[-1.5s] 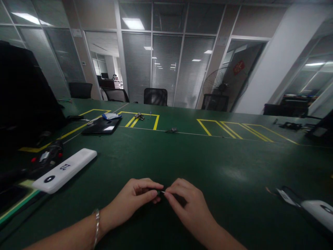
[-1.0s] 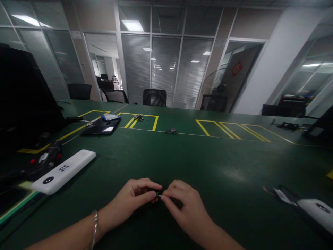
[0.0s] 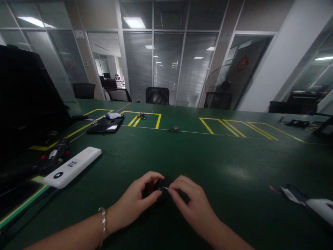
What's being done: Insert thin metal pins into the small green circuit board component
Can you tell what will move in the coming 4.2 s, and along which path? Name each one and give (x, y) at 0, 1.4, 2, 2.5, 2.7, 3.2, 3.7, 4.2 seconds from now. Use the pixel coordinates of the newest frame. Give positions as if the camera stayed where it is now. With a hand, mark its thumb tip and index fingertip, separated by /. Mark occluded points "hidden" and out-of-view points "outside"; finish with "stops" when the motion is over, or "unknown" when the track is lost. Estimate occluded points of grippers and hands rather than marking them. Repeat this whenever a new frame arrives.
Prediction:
thin metal pin: (166, 188) (164, 193) (167, 186) (166, 186) (167, 186) (166, 197) (171, 184) (168, 190)
small green circuit board: (159, 188) (161, 192) (160, 185) (163, 192) (163, 194) (166, 201) (173, 187) (169, 194)
small black plastic housing: (158, 185) (160, 194) (157, 186) (157, 192) (157, 191) (152, 195) (162, 186) (161, 192)
left hand: (161, 193)/(166, 181) (163, 191)/(172, 186) (159, 186)/(163, 186) (164, 194)/(165, 195) (163, 194)/(165, 192) (159, 217)/(161, 192) (163, 199)/(166, 179) (165, 205)/(169, 184)
right hand: (171, 190)/(168, 195) (169, 194)/(166, 201) (172, 187)/(169, 194) (171, 188)/(169, 195) (171, 187)/(168, 194) (168, 205)/(163, 197) (171, 192)/(168, 186) (170, 198)/(166, 192)

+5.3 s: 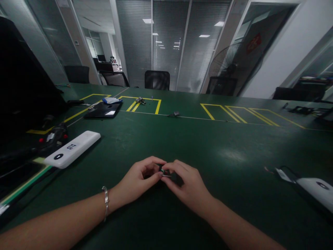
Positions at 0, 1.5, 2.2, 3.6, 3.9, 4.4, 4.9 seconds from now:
thin metal pin: (166, 176) (168, 162) (166, 167) (164, 171) (164, 172) (165, 169) (166, 167)
small black plastic housing: (161, 169) (162, 165) (160, 170) (159, 172) (159, 173) (155, 166) (158, 168)
left hand: (164, 175)/(168, 166) (160, 174)/(167, 160) (160, 170)/(167, 164) (160, 171)/(167, 166) (160, 172)/(168, 168) (158, 165)/(155, 160) (158, 168)/(166, 161)
right hand: (165, 178)/(162, 171) (171, 166)/(168, 170) (170, 169)/(169, 174) (167, 173)/(168, 178) (167, 174)/(167, 179) (170, 169)/(168, 174) (171, 169)/(167, 173)

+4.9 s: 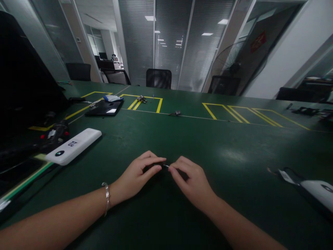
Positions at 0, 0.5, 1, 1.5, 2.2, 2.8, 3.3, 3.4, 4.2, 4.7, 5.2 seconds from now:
thin metal pin: (167, 166) (167, 167) (166, 168) (165, 169) (170, 162) (169, 163) (164, 178) (165, 177) (165, 172) (171, 166) (168, 166)
small green circuit board: hidden (156, 165) (159, 167) (160, 169) (160, 170) (166, 180) (168, 182) (169, 181) (173, 178) (169, 170) (166, 173)
small black plastic housing: (159, 167) (159, 168) (160, 170) (161, 172) (153, 168) (158, 181) (154, 178) (154, 173) (158, 165) (161, 168) (160, 173)
left hand: (159, 167)/(168, 160) (160, 168)/(167, 163) (162, 172)/(168, 165) (162, 175)/(169, 168) (161, 173)/(165, 170) (159, 166)/(167, 168) (163, 191)/(160, 174) (161, 184)/(161, 169) (161, 175)/(162, 160) (163, 179)/(164, 162) (163, 184)/(166, 168)
right hand: (172, 169)/(168, 173) (171, 169)/(168, 174) (171, 170)/(168, 175) (169, 172)/(166, 178) (175, 164)/(171, 170) (174, 165)/(170, 170) (171, 186)/(165, 179) (170, 185)/(165, 179) (169, 186)/(167, 177) (168, 175)/(168, 169) (167, 179)/(166, 173)

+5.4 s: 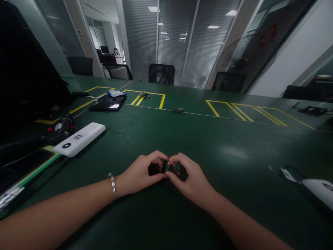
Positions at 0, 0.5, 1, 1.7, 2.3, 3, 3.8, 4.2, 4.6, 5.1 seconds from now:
thin metal pin: (171, 162) (169, 168) (170, 171) (171, 160) (169, 161) stops
small green circuit board: (170, 167) (168, 167) (167, 166) (165, 160) (162, 160) stops
small black plastic housing: (163, 167) (164, 165) (163, 164) (167, 160) (162, 162) (164, 163) stops
left hand: (166, 177)/(170, 163) (167, 171)/(169, 164) (165, 168)/(167, 162) (164, 163)/(170, 157) (164, 165)/(170, 157) (164, 166)/(171, 159) (165, 165)/(171, 159) stops
right hand: (170, 173)/(169, 168) (169, 175)/(167, 170) (168, 175)/(166, 165) (174, 164)/(171, 164) stops

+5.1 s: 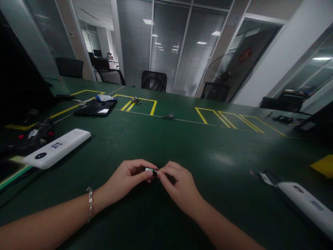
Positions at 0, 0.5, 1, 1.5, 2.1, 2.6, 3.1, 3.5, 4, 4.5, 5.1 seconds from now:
small black plastic housing: (152, 174) (152, 173) (146, 165) (145, 167) (148, 172) (149, 172) (148, 172) (149, 173) stops
left hand: (153, 174)/(158, 169) (153, 174)/(158, 169) (149, 167)/(145, 161) (150, 174)/(154, 165) (148, 174)/(156, 167) (150, 174)/(156, 167) (149, 172)/(155, 167) (150, 173)/(156, 168) (150, 173)/(154, 167) (151, 174)/(156, 169) (151, 176)/(156, 170)

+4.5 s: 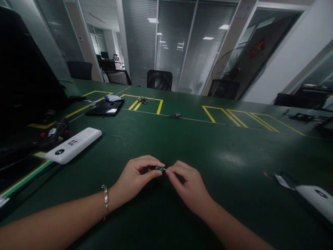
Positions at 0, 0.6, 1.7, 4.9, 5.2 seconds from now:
thin metal pin: (164, 169) (164, 170) (169, 163) (170, 168) (173, 172)
small green circuit board: (159, 169) (159, 169) hidden (177, 173) (179, 173)
left hand: (161, 172)/(166, 167) (161, 174)/(166, 168) (160, 177)/(167, 177) (156, 154)/(156, 148) (167, 182)/(164, 173)
right hand: (169, 171)/(165, 176) (169, 172)/(165, 177) (174, 167)/(170, 172) (172, 176)/(170, 170) (172, 175)/(171, 167)

